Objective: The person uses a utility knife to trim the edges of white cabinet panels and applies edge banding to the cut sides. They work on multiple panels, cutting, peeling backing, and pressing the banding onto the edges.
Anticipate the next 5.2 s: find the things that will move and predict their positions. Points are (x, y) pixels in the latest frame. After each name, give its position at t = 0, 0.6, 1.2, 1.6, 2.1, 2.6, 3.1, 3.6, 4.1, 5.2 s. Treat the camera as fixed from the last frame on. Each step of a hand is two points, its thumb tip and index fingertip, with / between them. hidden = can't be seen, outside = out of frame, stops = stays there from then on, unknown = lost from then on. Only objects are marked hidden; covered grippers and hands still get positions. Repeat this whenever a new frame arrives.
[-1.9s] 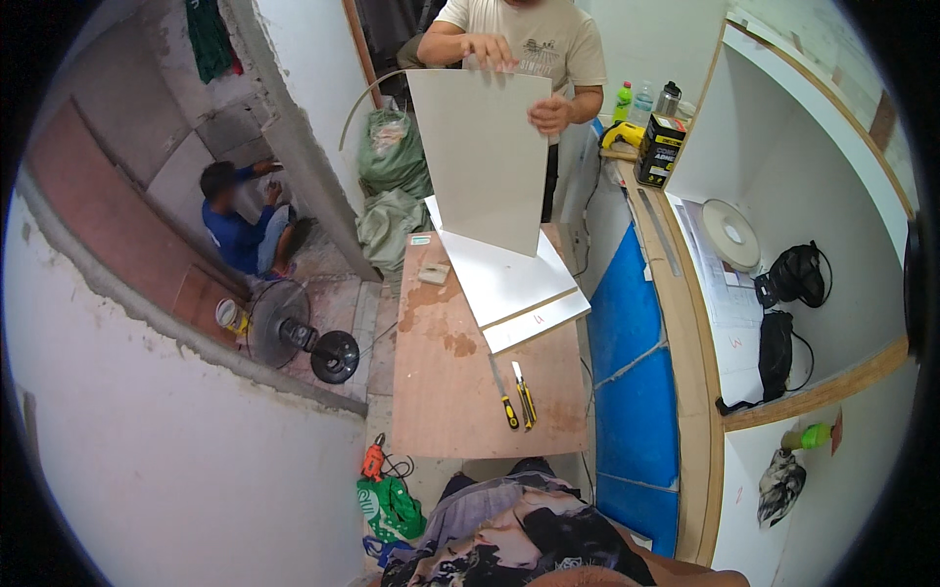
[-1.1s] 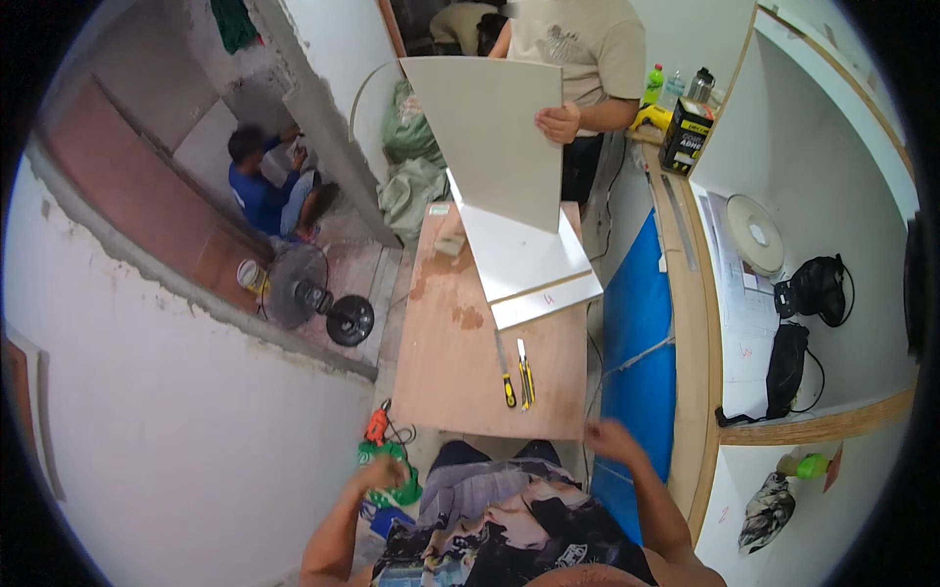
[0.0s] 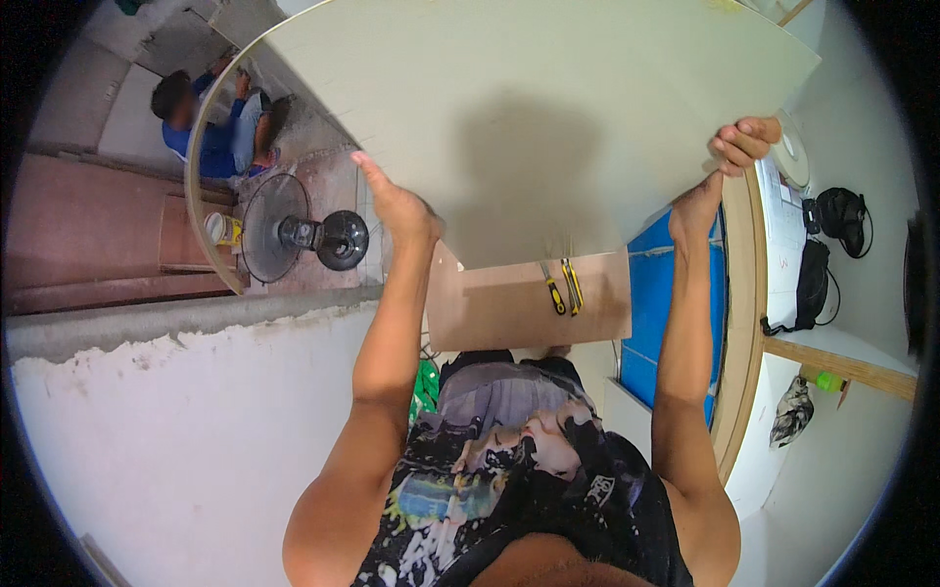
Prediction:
white cabinet panel marked 2: (529, 125) (564, 406) (561, 386) (552, 375) (543, 356) (535, 398) (539, 423) (521, 350) (548, 275) (650, 329)
strip of cream edge banding: (192, 161) (265, 336) (376, 478) (376, 462) (401, 459) hidden hidden hidden hidden (435, 342)
left hand: (355, 157)/(389, 132) (388, 365)/(464, 379) (399, 367)/(460, 379) (402, 361)/(457, 363) (510, 525)/(471, 527) (462, 355)/(426, 379) (475, 386)/(459, 404) (453, 317)/(419, 322) (483, 273)/(461, 267) (541, 323)/(531, 296)
right hand: (719, 157)/(697, 135) (687, 362)/(671, 370) (665, 360)/(657, 367) (661, 349)/(652, 359) (666, 348)/(652, 350) (647, 368)/(639, 369) (636, 378)/(613, 377) (629, 328)/(609, 307) (639, 261)/(632, 252) (690, 373)/(696, 361)

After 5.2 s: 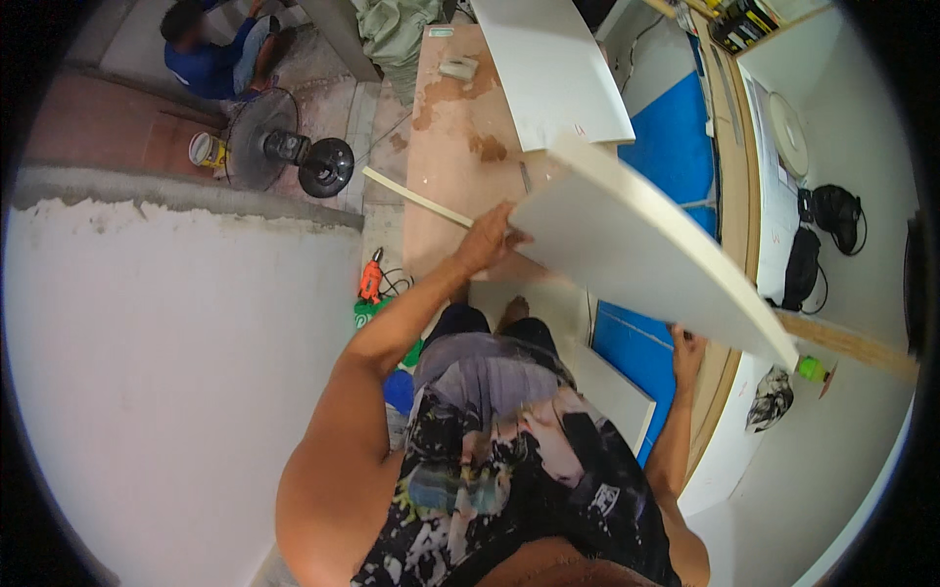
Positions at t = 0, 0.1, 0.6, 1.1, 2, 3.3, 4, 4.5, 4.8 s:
white cabinet panel marked 2: (639, 264) (638, 277) (609, 319) (573, 268) (575, 260) (497, 370) (490, 381) (495, 373) (496, 371)
yellow utility knife: (557, 214) (557, 214) (557, 214) (557, 214) (548, 167) (375, 281) (396, 275) (461, 240) (465, 234)
strip of cream edge banding: (416, 198) (417, 195) (417, 178) (402, 145) (402, 164) (374, 212) (391, 207) stops
left hand: (525, 238)/(518, 206) (522, 242)/(516, 214) (496, 255)/(508, 230) (499, 236)/(522, 222) (558, 187)/(566, 174) (394, 256)/(401, 260) (432, 261)/(422, 254) (483, 246)/(477, 238) (482, 244)/(480, 238)
right hand: (675, 324)/(682, 313) (675, 332)/(683, 321) (760, 419)/(783, 400) (630, 340)/(671, 310) (675, 301)/(711, 291) (531, 470)/(532, 456) (495, 485)/(494, 480) (515, 480)/(513, 474) (524, 473)/(517, 472)

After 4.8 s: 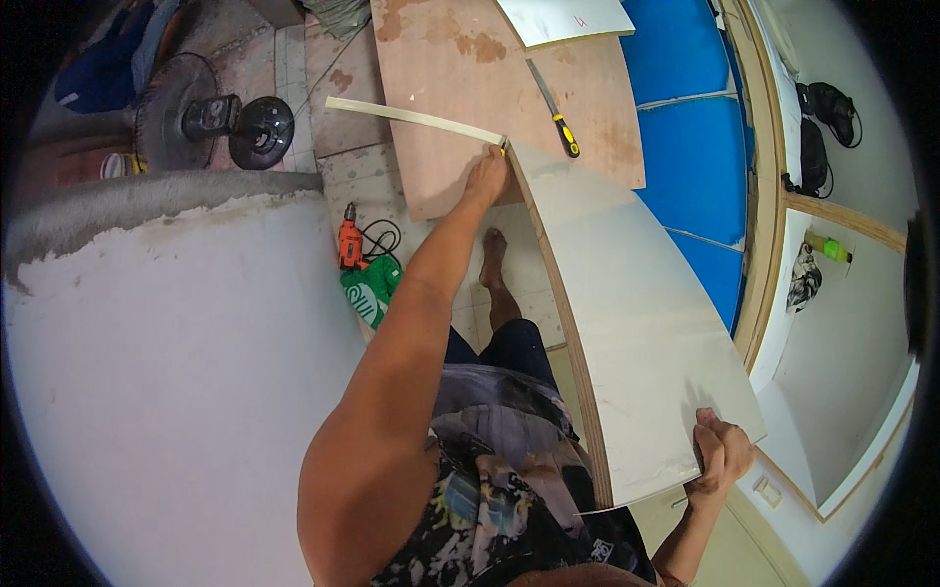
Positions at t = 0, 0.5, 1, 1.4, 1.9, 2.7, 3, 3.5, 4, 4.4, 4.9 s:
white cabinet panel marked 2: (624, 316) (630, 314) (633, 311) (647, 307) (656, 295) (758, 113) (682, 136) (788, 150) (832, 190) (827, 215) (830, 228)
yellow utility knife: (501, 150) (505, 150) (501, 147) (497, 153) (496, 158) (483, 2) stops
strip of cream edge banding: (414, 117) (422, 115) (423, 112) (423, 112) (417, 107) outside (417, 94) outside (370, 38) (410, 100) outside
left hand: (498, 163)/(491, 157) (497, 168)/(492, 159) (501, 163)/(496, 158) (500, 169)/(497, 165) (499, 175)/(495, 170) (445, 78)/(427, 84) (479, 141)/(488, 154) (478, 53)/(494, 69) (460, 63)/(479, 78) (482, 80)/(496, 82) (509, 55)/(510, 53)
right hand: (696, 424)/(703, 429) (700, 430)/(706, 429) (703, 427)/(713, 426) (711, 424)/(724, 418) (729, 409)/(742, 402) (806, 177)/(843, 166) (819, 127)/(859, 141) unknown

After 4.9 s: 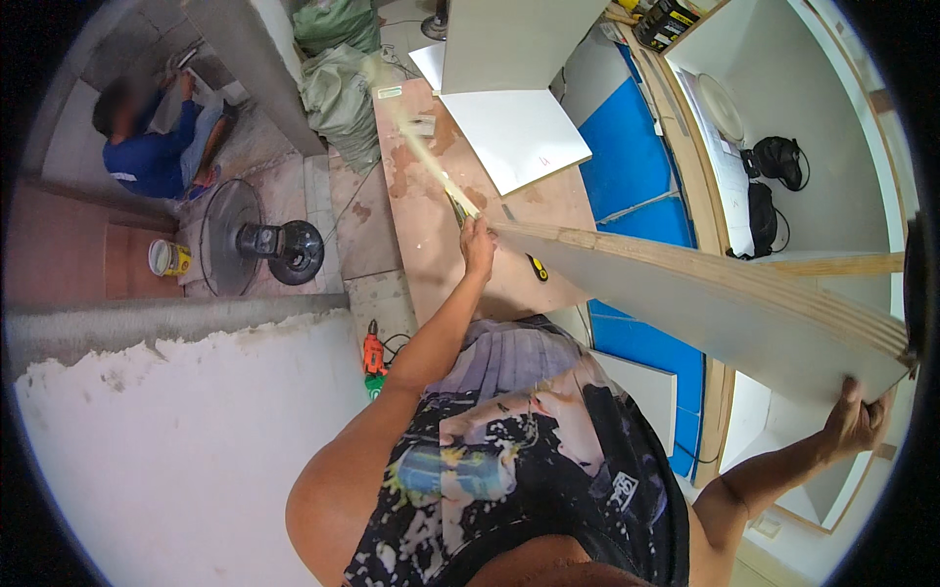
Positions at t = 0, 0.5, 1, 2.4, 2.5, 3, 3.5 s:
white cabinet panel marked 2: (698, 311) (702, 301) (705, 306) (690, 289) (694, 283) (700, 278) (709, 291)
strip of cream edge banding: (423, 151) (505, 129) (484, 73) (545, 157) (551, 166) (563, 173) hidden
left hand: (482, 219)/(483, 214) (497, 235)/(494, 217) (474, 222)/(480, 228) (454, 221)/(453, 218) (466, 227)/(459, 215) (482, 233)/(473, 218) (481, 240)/(486, 246)
right hand: (850, 378)/(874, 363) (855, 358)/(885, 335) (856, 362)/(880, 346) (861, 352)/(868, 346) (866, 343)/(873, 343) (892, 294)/(899, 295) (869, 326)/(892, 301)

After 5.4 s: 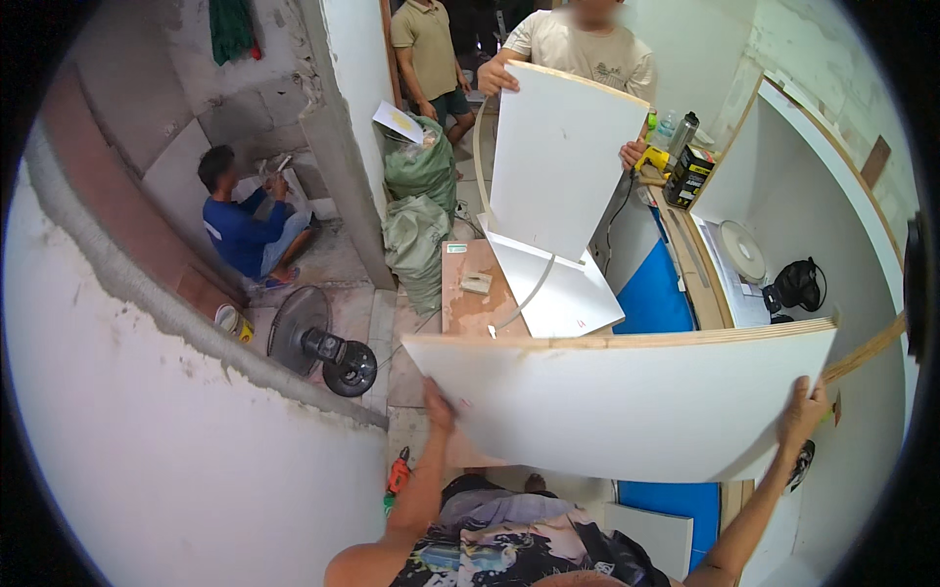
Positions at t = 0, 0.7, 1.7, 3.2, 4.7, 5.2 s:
white cabinet panel marked 2: (624, 404) (710, 439) (674, 477) (612, 365) (553, 352) (550, 356)
yellow utility knife: (492, 332) (492, 332) (492, 332) (492, 332) (483, 383) (498, 403)
left hand: (420, 382)/(435, 367) (724, 403)/(684, 374) (647, 480)/(733, 328) (560, 375)/(541, 358) (489, 399)/(485, 392) (504, 412)/(496, 412)
right hand: (804, 377)/(803, 374) (597, 474)/(593, 465) (743, 433)/(793, 376) (675, 368)/(716, 352) (603, 340)/(631, 317) (598, 350)/(625, 324)

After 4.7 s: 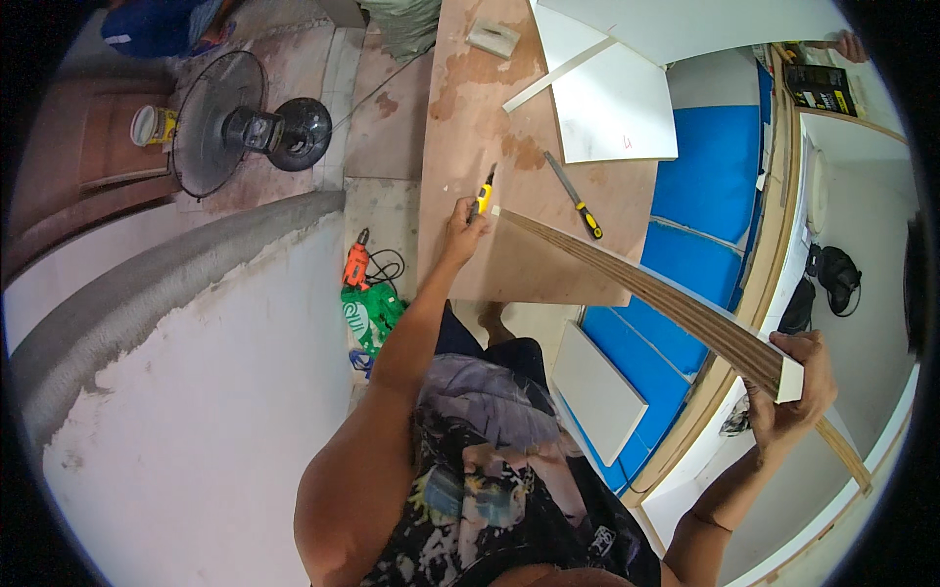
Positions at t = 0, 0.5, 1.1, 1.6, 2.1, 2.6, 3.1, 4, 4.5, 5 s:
white cabinet panel marked 2: (646, 291) (641, 301) (643, 299) (636, 300) (647, 297) (650, 306) (667, 340) (654, 457) (659, 518) (655, 529)
yellow utility knife: (482, 200) (496, 224) (491, 226) (490, 225) (492, 225) (491, 236) (494, 160) (489, 166) stops
left hand: (484, 216)/(478, 201) (499, 230)/(487, 225) (494, 235)/(489, 228) (492, 236)/(488, 231) (492, 242)/(488, 237) (489, 255)/(483, 248) (507, 161)/(508, 139) (422, 251)/(419, 249) (433, 254)/(442, 262) (470, 254)/(485, 256)
right hand: (739, 371)/(779, 344) (725, 381)/(772, 361) (730, 375)/(777, 359) (735, 380)/(776, 360) (727, 397)/(776, 367) (720, 397)/(766, 369) (706, 414)/(762, 398) (764, 539)/(832, 497) unknown

